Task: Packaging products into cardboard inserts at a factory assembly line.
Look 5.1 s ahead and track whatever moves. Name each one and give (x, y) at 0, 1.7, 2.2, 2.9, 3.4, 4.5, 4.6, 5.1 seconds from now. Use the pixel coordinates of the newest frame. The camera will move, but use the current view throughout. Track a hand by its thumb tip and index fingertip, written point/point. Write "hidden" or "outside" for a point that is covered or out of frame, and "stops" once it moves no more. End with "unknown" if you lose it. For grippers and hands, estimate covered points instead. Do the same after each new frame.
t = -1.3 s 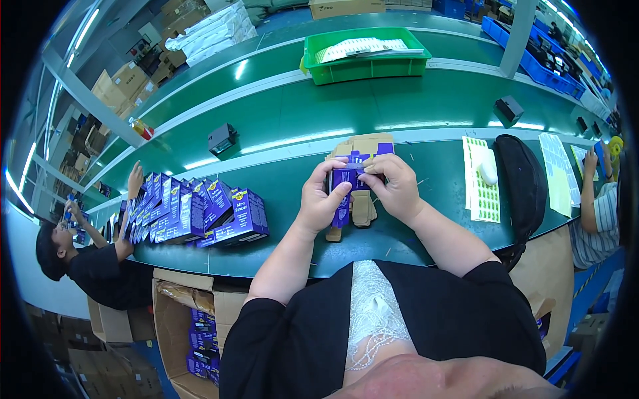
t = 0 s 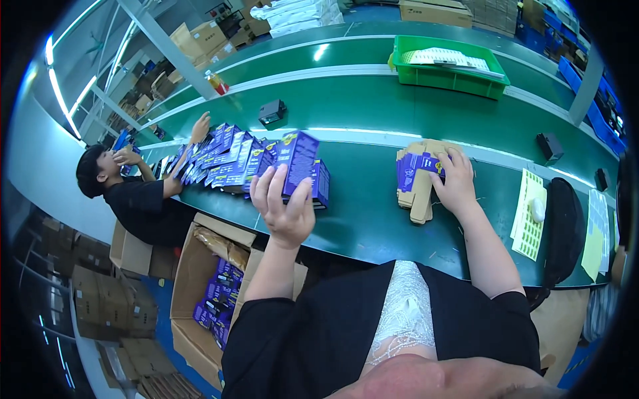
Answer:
purple product carton: (297, 163) (266, 174) stops
purple product carton: (419, 172) (425, 169) (438, 161) (431, 174) (428, 182) (420, 176) (417, 177) (286, 174)
left hand: (306, 191)/(307, 182) (383, 175)/(381, 152) (408, 173)/(398, 140) (403, 165)/(397, 142) (406, 175)/(403, 144) (420, 195)/(423, 172) (408, 202)/(413, 180) (310, 181)/(312, 165)
right hand: (434, 169)/(439, 155) (423, 170)/(430, 153) (428, 168)/(443, 152) (435, 159)/(431, 156) (431, 166)/(422, 162) (428, 180)/(429, 169) (426, 179)/(428, 163) (435, 167)/(432, 161)

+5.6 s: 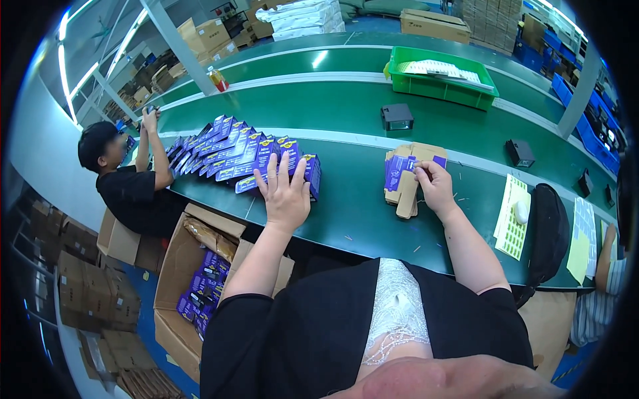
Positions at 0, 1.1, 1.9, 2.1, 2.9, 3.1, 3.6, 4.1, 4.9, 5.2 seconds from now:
left hand: (304, 182)/(303, 164) (418, 351)/(442, 352) (406, 360)/(425, 358) (409, 360)/(428, 355) (410, 363)/(430, 357) (410, 361)/(429, 356) (423, 352)/(440, 346) (441, 299)/(447, 290) (349, 264)/(356, 253) (352, 264)/(355, 238)
right hand: (418, 172)/(415, 169) (297, 235)/(287, 237) (288, 241)/(274, 236) (292, 243)/(278, 238) (297, 248)/(284, 243) (301, 249)/(289, 247) (308, 259)/(298, 258) (317, 255)/(313, 256) (403, 214)/(407, 213) (396, 283)/(389, 253)

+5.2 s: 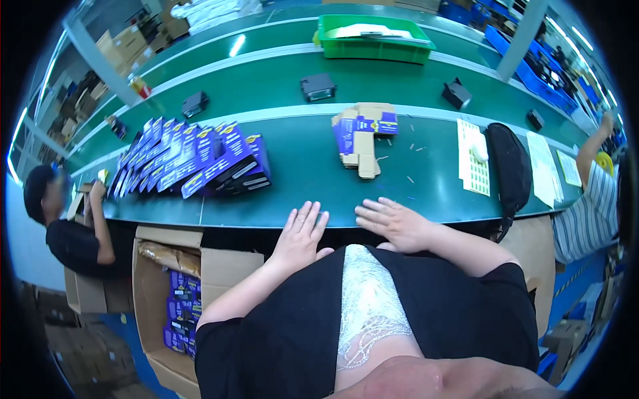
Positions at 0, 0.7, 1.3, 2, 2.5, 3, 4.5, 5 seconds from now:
purple product carton: (363, 132) (363, 132) (366, 130) (348, 131) (349, 125) (358, 126) (365, 140) (368, 144)
left hand: (326, 241)/(322, 212) (380, 166)/(378, 167) (336, 131)/(345, 137) (338, 134)/(350, 125) (339, 126)/(329, 104) (342, 128)/(328, 106) (350, 134)/(347, 134) (355, 136)/(354, 131)
right hand: (377, 247)/(360, 218) (387, 220)/(377, 201) (391, 136)/(394, 123) (354, 135)/(362, 117) (363, 126)/(363, 115) (375, 127)/(372, 99) (374, 124)/(367, 119) (371, 138)/(362, 134)

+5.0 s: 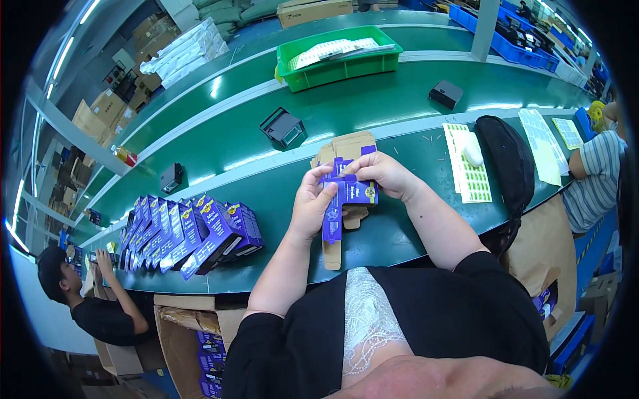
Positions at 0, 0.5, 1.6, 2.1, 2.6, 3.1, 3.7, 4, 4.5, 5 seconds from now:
purple product carton: (345, 193) (327, 174) (333, 181) (322, 195) (274, 225) (268, 226) stops
purple product carton: (349, 162) (349, 162) (349, 162) (349, 162) (342, 175) (333, 170) (333, 178) (328, 173) (337, 181) (336, 182)
left hand: (334, 182)/(332, 176) (312, 175)/(311, 162) (329, 193)/(316, 166) (316, 213)/(305, 193) (309, 221)/(302, 207) (314, 172)/(312, 158) (320, 174)/(310, 156) (316, 175)/(306, 156) (317, 172)/(322, 170) (313, 173)/(316, 174)
right hand: (352, 178)/(342, 175) (347, 181)/(342, 155) (346, 176)/(345, 171) (346, 168)/(342, 159) (353, 169)/(354, 156) (346, 167)/(349, 153) (346, 171)/(347, 158) (342, 167)/(338, 172) (351, 158)/(343, 166) (352, 152)/(343, 150)

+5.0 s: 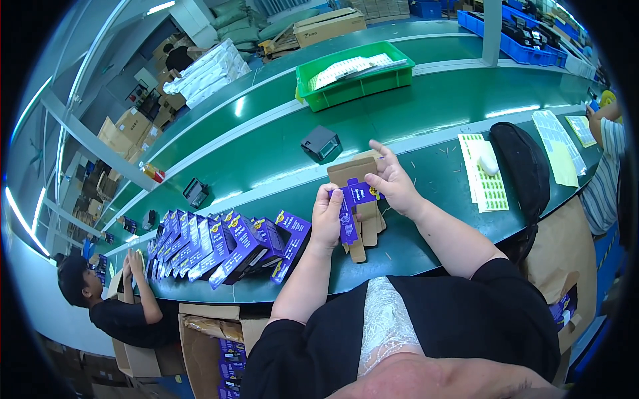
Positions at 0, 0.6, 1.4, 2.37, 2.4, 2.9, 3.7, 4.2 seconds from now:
left hand: (335, 189)/(338, 190) (350, 197)/(346, 193) (336, 191)/(337, 182) (346, 196)/(341, 180) stops
right hand: (370, 168)/(362, 166) (369, 177)/(362, 175) (368, 190)/(357, 183) (364, 191)/(361, 178) (364, 191)/(362, 179) (361, 190)/(359, 182) (362, 193)/(360, 188) (365, 190)/(361, 187)

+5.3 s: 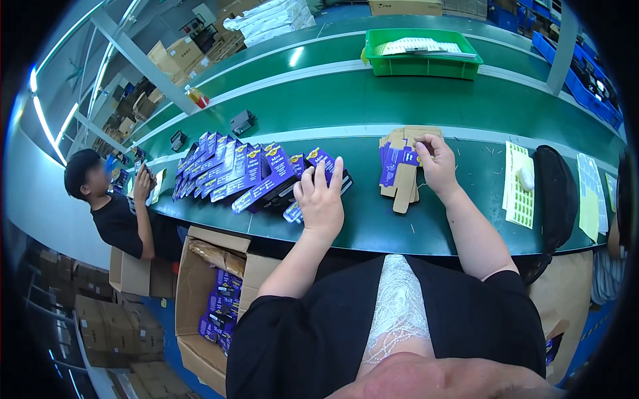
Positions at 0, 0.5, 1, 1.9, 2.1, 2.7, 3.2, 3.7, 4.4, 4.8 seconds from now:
purple product carton: (256, 168) (256, 168) (256, 168) (256, 168) (255, 167) (247, 165) (233, 165) (220, 165) (202, 176) (202, 176)
purple product carton: (277, 174) (277, 174) (277, 174) (277, 174) (276, 168) (269, 168) (255, 167) (241, 168) (223, 179) (223, 179)
purple product carton: (324, 174) (324, 179) (324, 179) (301, 189) (285, 198) (287, 189) (275, 183) (265, 181) (253, 185) (253, 185)
row of purple cartons: (222, 167) (222, 167) (222, 167) (222, 167) (218, 169) (212, 169) (200, 171) (189, 172) (183, 176) (183, 176)
left hand: (334, 187)/(337, 162) (371, 377)/(391, 376) (337, 379)/(389, 377) (321, 210)/(302, 179) (302, 199)/(286, 166) (286, 198)/(274, 168) (269, 195)/(257, 166) (254, 193)/(243, 167) (324, 306)/(345, 313) (378, 324)/(396, 335)
right hand: (419, 146)/(416, 142) (418, 146)/(415, 142) (417, 148)/(413, 144) (345, 203)/(354, 165) (339, 201)/(343, 165) (321, 202)/(323, 170) (302, 200)/(306, 167) (289, 197)/(292, 169) (293, 195)/(292, 169) (385, 148)/(385, 125)

